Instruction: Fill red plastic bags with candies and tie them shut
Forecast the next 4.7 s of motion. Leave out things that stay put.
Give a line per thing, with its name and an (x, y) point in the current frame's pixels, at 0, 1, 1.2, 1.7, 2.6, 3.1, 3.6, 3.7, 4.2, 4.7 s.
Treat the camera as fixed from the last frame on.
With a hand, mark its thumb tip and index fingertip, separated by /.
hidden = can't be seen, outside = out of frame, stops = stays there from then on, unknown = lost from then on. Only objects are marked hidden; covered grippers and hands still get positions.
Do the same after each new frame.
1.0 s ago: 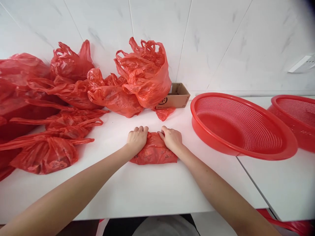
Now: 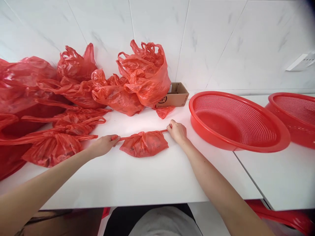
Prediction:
filled red plastic bag: (144, 144) (64, 168) (40, 168) (25, 170) outside outside stops
red plastic bag: hidden hidden hidden hidden (133, 59) (164, 96) (169, 103) (171, 110) (148, 135) (163, 149)
left hand: (121, 138)/(113, 147) (62, 157)/(65, 157) (30, 165)/(39, 160) (70, 145)/(76, 132) (118, 15)/(121, 25) (137, 74)/(135, 83) (135, 93)/(126, 90) (163, 118)/(151, 104) (123, 118)/(126, 119) (144, 139)/(151, 140)
right hand: (171, 126)/(170, 128) (170, 124)/(171, 120) (170, 125)/(171, 121) (169, 125)/(170, 123) (159, 108)/(157, 100) (173, 99)/(168, 97) (212, 93)/(200, 96) (198, 100)/(186, 101) (175, 140)/(170, 125) (185, 163)/(170, 140)

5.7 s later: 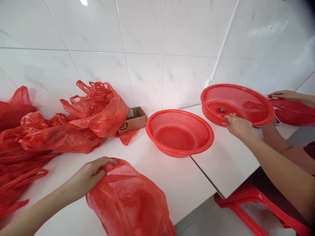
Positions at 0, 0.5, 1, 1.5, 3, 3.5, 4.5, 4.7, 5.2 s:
red plastic bag: (130, 200) (116, 222) outside (114, 199) (116, 199) (120, 194) (122, 201) (125, 198) (127, 198)
red plastic colander with white sticker: (163, 129) (128, 129) (113, 154) (176, 140) (182, 143) stops
dark-wrapped candy: (222, 110) (149, 128) (95, 186) (155, 149) hidden (122, 223) (112, 178) (117, 183) (112, 196)
orange-red wrapped candy: hidden (136, 151) (125, 172) hidden hidden hidden hidden hidden hidden
red and white candy packet: hidden (155, 139) (140, 163) hidden hidden hidden hidden hidden hidden

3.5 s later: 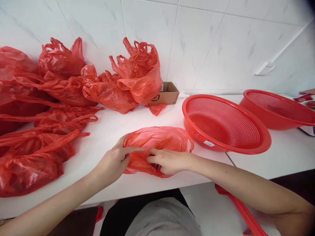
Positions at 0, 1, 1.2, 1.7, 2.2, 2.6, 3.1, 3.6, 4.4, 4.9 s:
dark-wrapped candy: (157, 167) (158, 132) (159, 139) (152, 147) stops
orange-red wrapped candy: hidden hidden hidden hidden hidden (185, 123) (158, 144) stops
red and white candy packet: hidden hidden hidden hidden hidden hidden hidden (203, 115) (164, 148) (164, 148)
left hand: (127, 153)/(141, 145) (134, 158)/(142, 138) (135, 158)/(142, 139) (134, 159)/(139, 140) (134, 151)/(136, 139) (136, 150)/(136, 136) (137, 156)/(135, 135) (139, 152)/(134, 134) stops
right hand: (162, 165)/(152, 169) (157, 130)/(157, 131) (156, 136)/(154, 137) (203, 113)/(201, 109) (196, 129)/(196, 130) (191, 111)/(185, 112) unknown

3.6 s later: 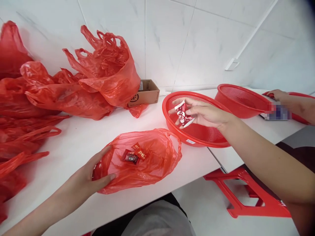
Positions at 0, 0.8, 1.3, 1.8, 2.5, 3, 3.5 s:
red and white candy packet: (184, 114) (147, 154) stops
red and gold candy packet: hidden hidden (195, 132) (145, 150) stops
left hand: (116, 167)/(110, 145) (114, 171)/(109, 145) (116, 169)/(109, 146) (115, 169)/(109, 145) (115, 166)/(108, 144) (101, 168)/(100, 155) (100, 176)/(97, 183)

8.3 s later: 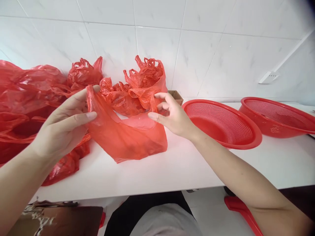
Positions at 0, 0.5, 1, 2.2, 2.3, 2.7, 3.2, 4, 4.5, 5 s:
red plastic bag: (133, 136) (130, 137) (142, 145) (144, 147) (144, 146) (148, 145) (152, 137) (154, 138) stops
left hand: (100, 112)/(100, 87) (105, 91)/(106, 71) (150, 100)/(150, 111) (121, 124)/(123, 130) (111, 131)/(109, 140) (136, 121)/(137, 129) (147, 123)/(144, 122) (146, 127)/(144, 128) (150, 127)/(149, 124) (149, 131)/(151, 123)
right hand: (152, 113)/(154, 97) (151, 81)/(146, 69) (147, 103)/(141, 94) (167, 129)/(168, 136) (171, 132)/(172, 139) (157, 126)/(157, 129) (160, 121)/(161, 125) (160, 124)/(162, 125) (155, 132)/(157, 127) (157, 127)/(160, 126)

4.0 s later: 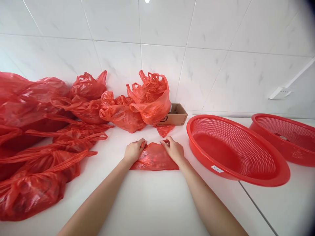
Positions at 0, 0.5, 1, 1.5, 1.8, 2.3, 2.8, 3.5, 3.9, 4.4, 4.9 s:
red plastic bag: (154, 157) (156, 163) (156, 161) (155, 159) (153, 156) (155, 157) (147, 165) outside outside outside outside
left hand: (147, 145)/(144, 145) (151, 146)/(150, 141) (149, 150)/(152, 141) (147, 139)/(144, 133) (143, 138)/(138, 133) (147, 141)/(146, 137) (148, 156)/(145, 159) outside outside/(14, 200) outside/(3, 189) outside
right hand: (161, 142)/(164, 142) (156, 151)/(158, 145) (159, 146)/(161, 144) (167, 135)/(169, 143) (168, 135)/(171, 142) (170, 136)/(172, 142) (170, 138)/(171, 139) (167, 142)/(169, 141) (167, 142)/(168, 142) (165, 143)/(167, 142) (162, 144)/(164, 144)

